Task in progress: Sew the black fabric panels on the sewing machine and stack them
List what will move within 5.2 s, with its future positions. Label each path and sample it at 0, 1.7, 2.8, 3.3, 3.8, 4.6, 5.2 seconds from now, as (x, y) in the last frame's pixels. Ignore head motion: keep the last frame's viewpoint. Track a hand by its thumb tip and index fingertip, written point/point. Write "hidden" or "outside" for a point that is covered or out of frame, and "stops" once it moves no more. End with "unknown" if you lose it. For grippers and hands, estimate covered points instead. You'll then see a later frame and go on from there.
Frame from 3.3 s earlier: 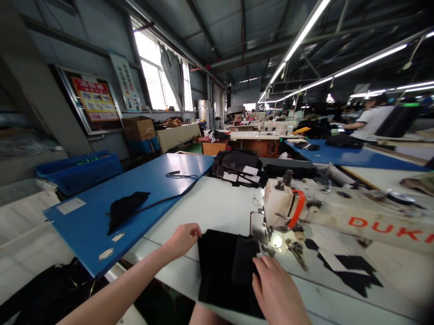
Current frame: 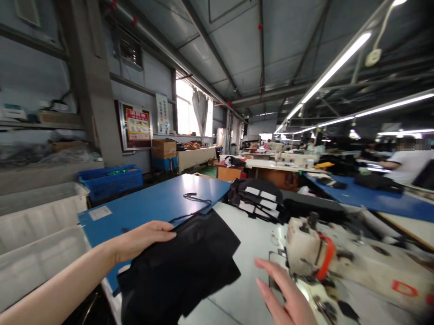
black fabric panel: (182, 266) outside outside (240, 324) stops
white label: (373, 310) (373, 310) (375, 323) (364, 312) (369, 309) outside (305, 315)
left hand: (177, 238)/(179, 245) (284, 310)/(284, 301) (284, 303)/(280, 301) (284, 306)/(281, 303) (283, 306)/(280, 303) (280, 292)/(276, 290) (281, 297)/(278, 292)
right hand: (260, 281)/(257, 264) (301, 312)/(283, 296) outside (377, 310)/(376, 318) (391, 310)/(389, 314) outside outside/(294, 322)

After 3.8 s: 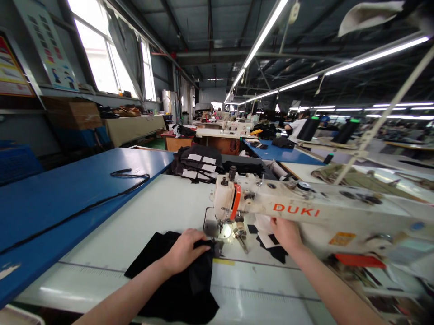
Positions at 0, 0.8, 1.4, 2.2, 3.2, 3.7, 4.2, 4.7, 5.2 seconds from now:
black fabric panel: (176, 275) (173, 275) (173, 276) (182, 275) (182, 277) (182, 267) (187, 253) (187, 253) (188, 245)
white label: (264, 223) (220, 255) (222, 247) (224, 244) hidden hidden hidden hidden hidden
left hand: (209, 247)/(207, 246) (205, 239)/(202, 239) (207, 242)/(206, 239) (212, 242)/(211, 240) (215, 246)/(216, 248) (214, 259)/(221, 244) (216, 248)/(224, 234) (217, 248)/(224, 235) (216, 242)/(222, 232)
right hand: (274, 220)/(273, 222) (235, 259)/(228, 259) (225, 267)/(215, 255) (230, 268)/(216, 259) (225, 255)/(219, 254) (226, 247)/(220, 248) (228, 238)/(223, 239) stops

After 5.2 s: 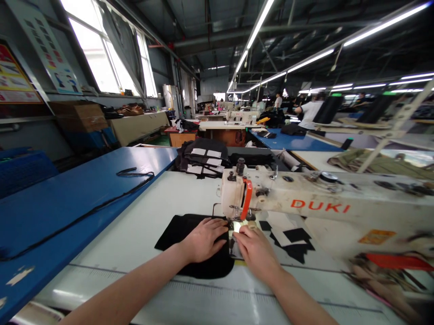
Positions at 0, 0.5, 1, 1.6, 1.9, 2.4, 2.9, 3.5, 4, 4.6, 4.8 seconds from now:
black fabric panel: (196, 246) (196, 240) (179, 268) (170, 290) (146, 322) (178, 296) (138, 250) (168, 248) (174, 245) (176, 241) (184, 239)
white label: hidden hidden hidden hidden (160, 298) (164, 252) (92, 239) hidden hidden hidden hidden
small black fabric patch: (296, 235) (296, 235) (296, 235) (296, 235) (296, 235) (296, 235) (296, 235) (294, 236) (282, 237) (232, 270) (232, 269)
left hand: (226, 242)/(231, 231) (225, 237)/(230, 227) (209, 265)/(219, 252) (195, 265)/(197, 258) (121, 261)/(125, 249) (147, 236)/(151, 221) (166, 231)/(166, 234) (184, 267)/(195, 262) (187, 268)/(197, 259) (187, 264)/(200, 252) (193, 260)/(209, 246)
right hand: (240, 239)/(233, 239) (242, 239)/(234, 236) (235, 251)/(227, 249) (241, 281)/(230, 268) (208, 304)/(203, 264) (211, 274)/(208, 268) (227, 265)/(219, 257) (303, 239)/(290, 235) (290, 248)/(281, 233) (239, 286)/(230, 265) (239, 291)/(231, 264)

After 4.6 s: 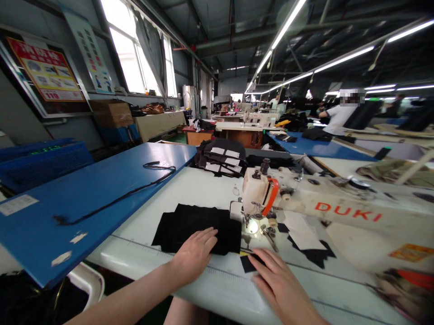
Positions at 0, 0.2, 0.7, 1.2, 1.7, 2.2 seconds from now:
black fabric panel: (198, 229) (205, 228) (207, 228) (202, 235) (210, 229) (224, 229)
left hand: (208, 250)/(219, 242) (213, 248)/(228, 238) (224, 245)/(234, 233) (229, 251)/(241, 237) (235, 249)/(249, 240) (240, 249)/(248, 242)

